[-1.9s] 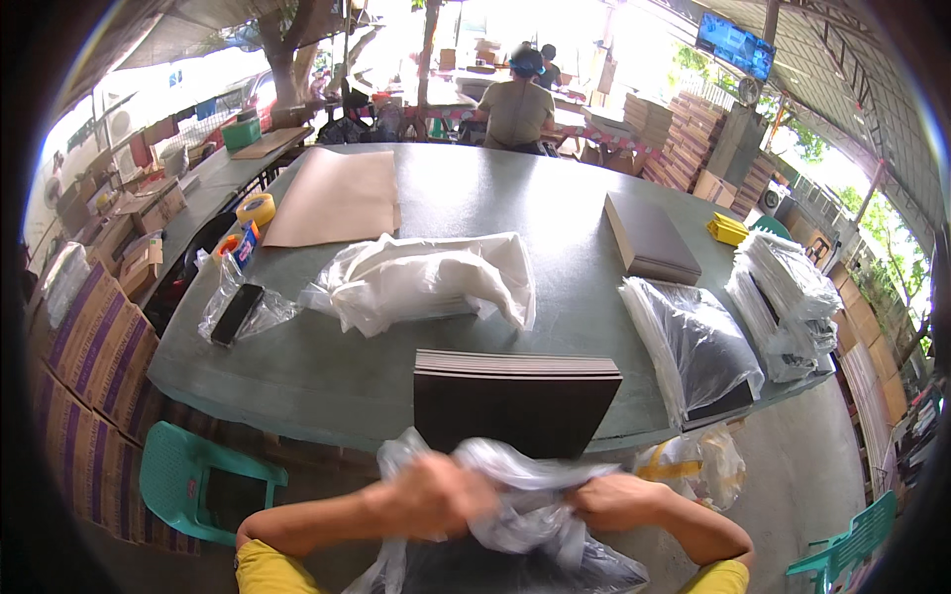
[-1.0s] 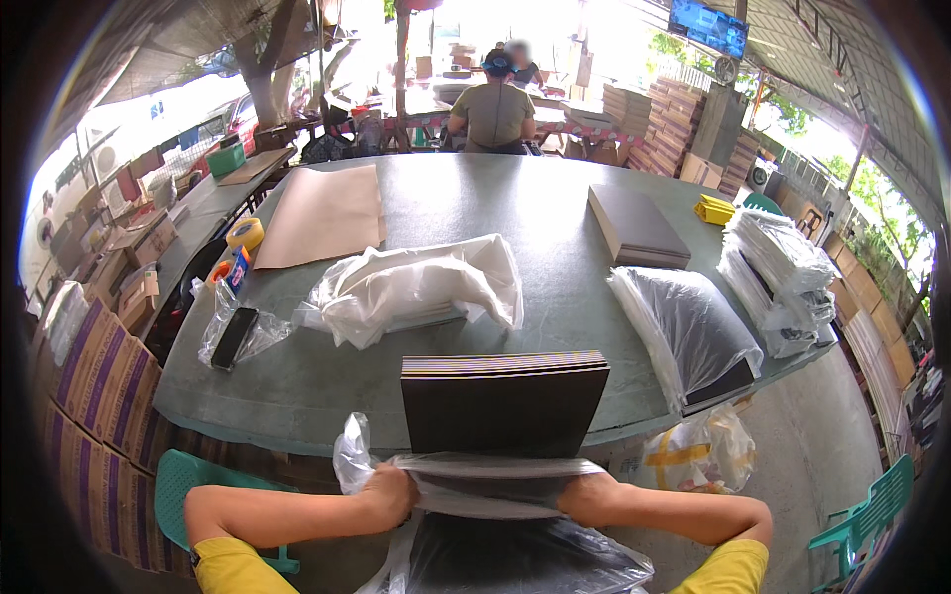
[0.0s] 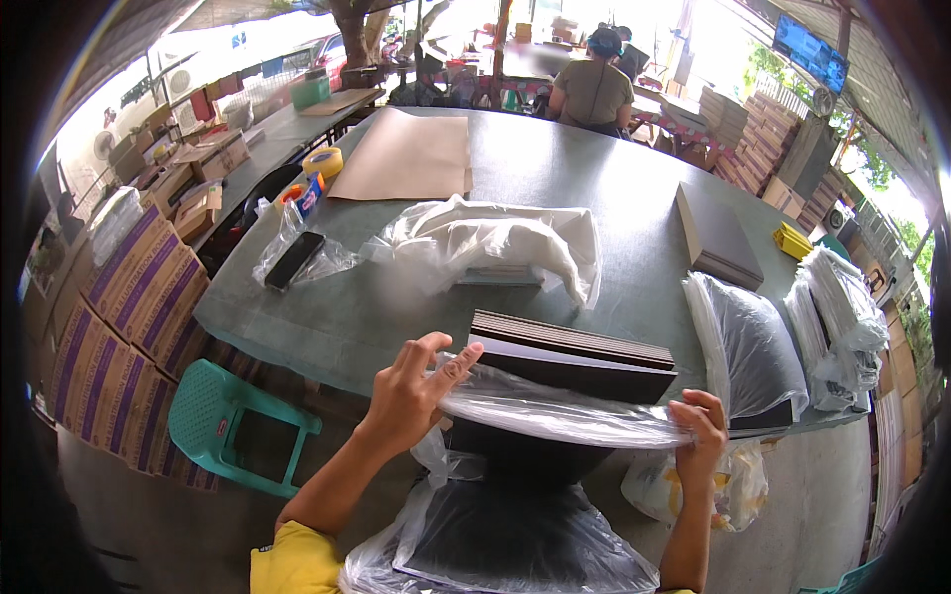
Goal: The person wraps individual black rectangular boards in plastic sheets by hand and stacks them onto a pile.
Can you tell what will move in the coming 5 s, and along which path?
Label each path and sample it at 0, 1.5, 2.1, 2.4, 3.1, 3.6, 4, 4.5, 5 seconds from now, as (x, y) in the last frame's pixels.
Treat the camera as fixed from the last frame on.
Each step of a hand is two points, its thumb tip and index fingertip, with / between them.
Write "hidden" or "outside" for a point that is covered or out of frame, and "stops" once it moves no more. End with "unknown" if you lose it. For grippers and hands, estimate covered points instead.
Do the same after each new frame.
stack of plastic-wrapped boards: (502, 546) (502, 546) (525, 512) (545, 444) (539, 513) (506, 531) (521, 521) (498, 528) (528, 529)
clear plastic sleeve: (557, 411) (510, 514) hidden hidden hidden hidden hidden hidden hidden
clear plastic sleeve: (441, 457) (403, 444) (396, 442) (389, 440) (405, 445) (374, 450) (384, 441) (371, 441) (412, 473)
black and white board: (547, 419) (511, 517) hidden hidden hidden hidden hidden hidden hidden
left hand: (449, 384)/(475, 348) (448, 455)/(443, 444) (449, 471)/(451, 452) (484, 428)/(459, 378) (446, 508)/(448, 477) (441, 513)/(453, 492) (462, 553)/(486, 559) (450, 474)/(450, 476) (457, 518)/(460, 527)
right hand: (685, 424)/(677, 402) (574, 487)/(583, 485) (648, 505)/(648, 466) (632, 448)/(660, 417) (534, 523)/(536, 502) (545, 534)/(538, 518) (622, 535)/(587, 514) (568, 502)/(548, 507) (592, 561)/(565, 553)

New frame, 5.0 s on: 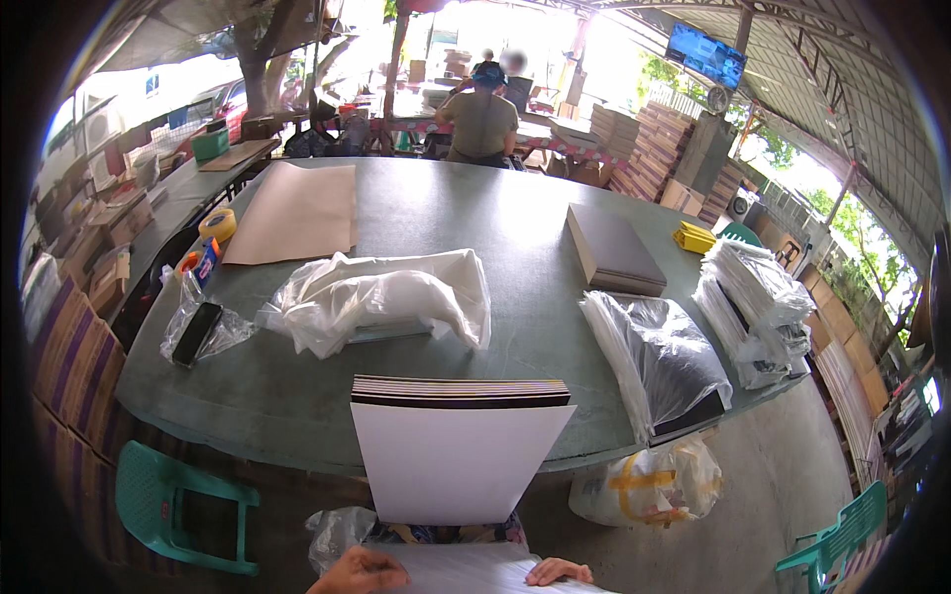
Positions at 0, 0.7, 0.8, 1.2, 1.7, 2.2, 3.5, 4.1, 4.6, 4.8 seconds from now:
stack of plastic-wrapped boards: (464, 572) (465, 578) (466, 576) (427, 591) (435, 593) stops
clear plastic sleeve: (339, 535) (304, 515) (312, 510) (356, 534) (384, 517) (436, 498) (438, 498) (380, 463) (474, 503) (418, 513)
left hand: (393, 572)/(401, 579) (402, 539)/(405, 541) (409, 549)/(414, 548) outside (446, 506)/(466, 496) (402, 475)/(402, 477) (416, 503)/(409, 491) (335, 455)/(319, 444) (443, 507)/(445, 508) (390, 476)/(404, 480)
right hand: (544, 589)/(515, 585) (492, 561)/(486, 559) (493, 555)/(486, 554) outside (440, 546)/(434, 527) (489, 504)/(480, 500) (477, 500)/(484, 506) (478, 503)/(469, 504) (538, 467)/(519, 479) (459, 586)/(449, 580)

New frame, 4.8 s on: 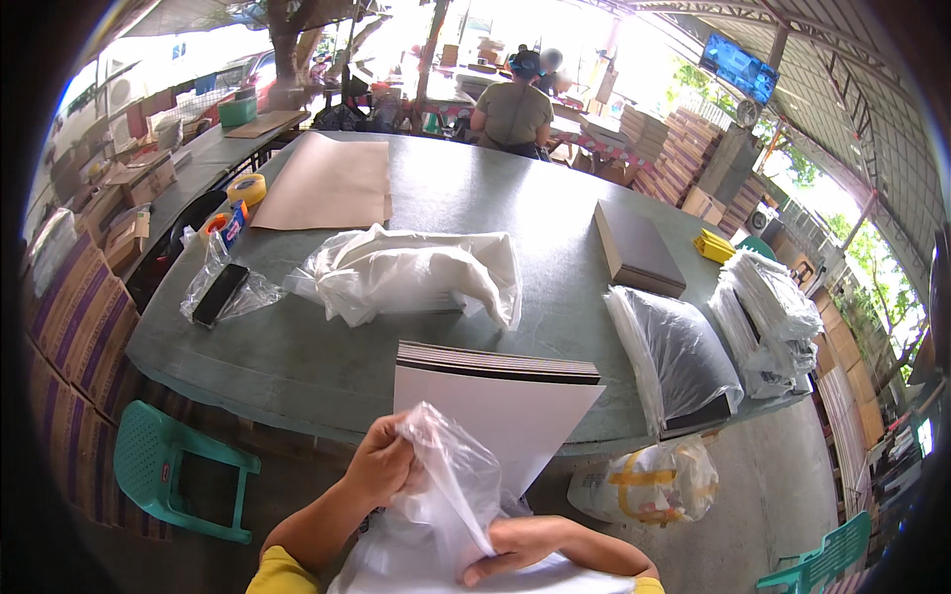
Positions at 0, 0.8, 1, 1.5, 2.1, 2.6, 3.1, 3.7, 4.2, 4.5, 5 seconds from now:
stack of plastic-wrapped boards: (490, 579) (490, 579) (490, 579) (490, 579) (490, 579) (490, 579) (490, 579) (465, 590) (452, 572) (453, 583) (465, 570)
clear plastic sleeve: (446, 487) (525, 487) (515, 476) (498, 453) (464, 425) (491, 419) (475, 544) (477, 571) (458, 582) (460, 583) (468, 575)
black and white board: (495, 423) (495, 423) (495, 423) (495, 423) (495, 423) (470, 451) (476, 547) (478, 574) (459, 586) (461, 586) (468, 576)
left hand: (423, 448)/(437, 453) (455, 563)/(459, 561) (429, 512)/(433, 494) (400, 500)/(403, 491) (355, 395)/(354, 391) (368, 408)/(389, 375) (372, 498)/(379, 496) (370, 501)/(369, 488) (376, 552)/(390, 547) (386, 521)/(400, 511) (386, 515)/(401, 500)
right hand: (479, 563)/(468, 557) (563, 487)/(561, 480) (573, 524)/(555, 515) (571, 483)/(573, 477) (620, 434)/(614, 413) (616, 426)/(612, 402) (527, 513)/(528, 513) (535, 505)/(537, 493) (526, 560)/(512, 551) (512, 533)/(503, 521) (536, 509)/(531, 510)

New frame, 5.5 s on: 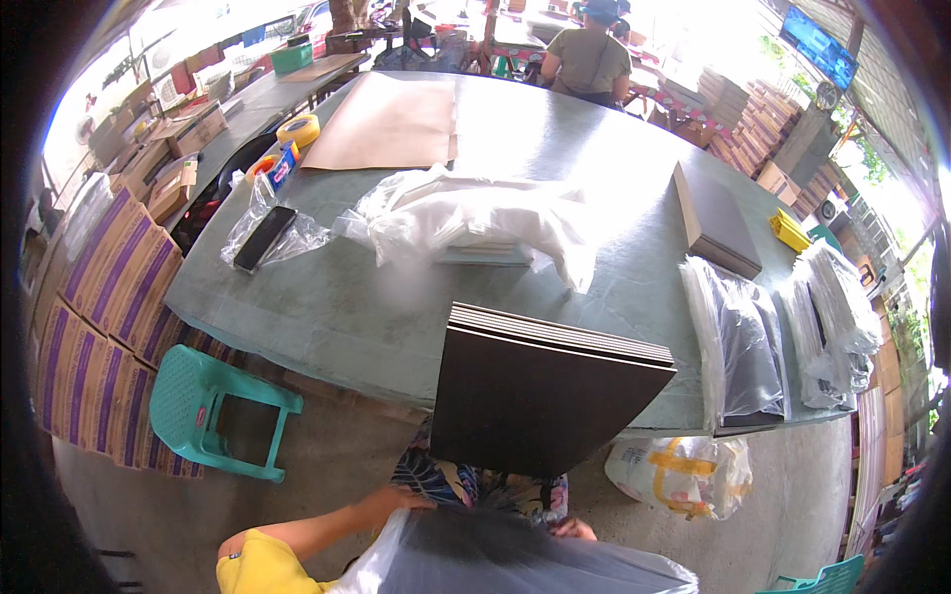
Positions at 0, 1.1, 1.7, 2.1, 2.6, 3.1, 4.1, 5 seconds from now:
stack of plastic-wrapped boards: (505, 558) (509, 552) (399, 528) (426, 542) (456, 555) (476, 568) stops
clear plastic sleeve: hidden (477, 213) (485, 214) (476, 157) (493, 373) (447, 458) (473, 402) (515, 408)
left hand: (406, 523)/(432, 507) (490, 214)/(477, 180) (496, 187)/(492, 186) (435, 91)/(449, 104) (542, 470)/(543, 458) (490, 500)/(498, 498) (407, 327)/(410, 355) (450, 408)/(452, 401)
right hand: (567, 544)/(555, 540) (367, 510)/(347, 519) (380, 517)/(364, 508) (384, 498)/(368, 489) (375, 523)/(378, 516) (486, 497)/(478, 464) (551, 451)/(541, 422) (641, 394)/(614, 393)

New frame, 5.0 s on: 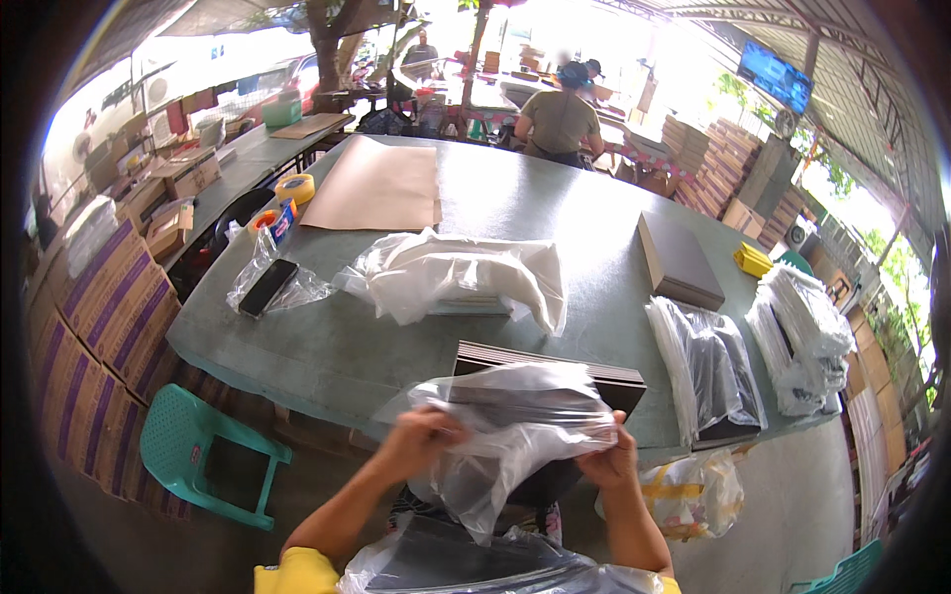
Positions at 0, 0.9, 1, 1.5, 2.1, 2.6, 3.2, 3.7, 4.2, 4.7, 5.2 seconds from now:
clear plastic sleeve: (505, 431) (437, 431) (449, 444) (424, 434) (499, 475) (509, 492) (486, 491) (489, 492) (523, 440) (541, 456) (517, 419)
clear plastic sleeve: hidden hidden hidden hidden hidden hidden hidden hidden hidden (386, 403) (296, 382)
left hand: (448, 434)/(450, 429) (503, 470)/(502, 465) (471, 456)/(469, 455) (511, 475)/(494, 451) (489, 436)/(488, 447) (468, 417)/(473, 432) (419, 408)/(425, 414) (424, 480)/(438, 471) (452, 493)/(466, 489) (462, 538)/(465, 527) (412, 443)/(411, 436)
right hand: (614, 411)/(590, 412) (537, 459)/(526, 469) (565, 456)/(548, 472) (515, 479)/(518, 474) (546, 448)/(519, 469) (570, 523)/(553, 524) (543, 531)/(497, 504) (560, 538)/(553, 520) (603, 465)/(598, 460) (621, 435)/(614, 413) (613, 446)/(611, 435)

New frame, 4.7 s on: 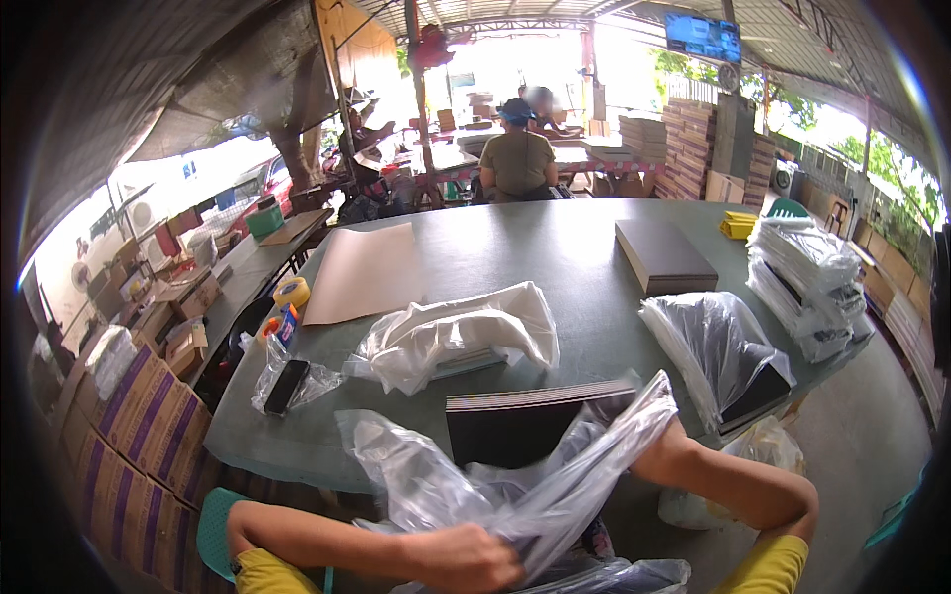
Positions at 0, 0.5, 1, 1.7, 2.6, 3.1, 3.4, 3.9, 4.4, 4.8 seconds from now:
stack of plastic-wrapped boards: (594, 579) (594, 579) (594, 579) (594, 579) (594, 579) (543, 589) (552, 581) (552, 574) (541, 565) outside
clear plastic sleeve: (550, 483) (520, 454) (576, 457) (534, 454) (553, 570) (549, 567) (560, 549) (555, 566) (532, 559) (521, 591)
clear plastic sleeve: (394, 463) (318, 460) (373, 416) (407, 412) (422, 516) (406, 527) (424, 525) (433, 532) (428, 519) (409, 481)
black and white board: (528, 443) (528, 443) (528, 443) (533, 468) (554, 573) (550, 568) (561, 550) (556, 567) (534, 561) (522, 592)
left hand: (487, 570)/(487, 560) (430, 495)/(428, 489) (460, 533)/(448, 531) (429, 466)/(447, 426) (477, 535)/(475, 537) (454, 561)/(462, 547) (472, 556)/(488, 546) (475, 563)/(484, 556) outside (541, 532)/(547, 523)
right hand: (630, 443)/(619, 424) (622, 456)/(620, 446) (665, 374)/(662, 363) (664, 437)/(642, 411) (586, 537)/(592, 527) (621, 550)/(611, 531) (591, 574)/(575, 566) (570, 558)/(566, 550) outside (540, 565)/(530, 551)

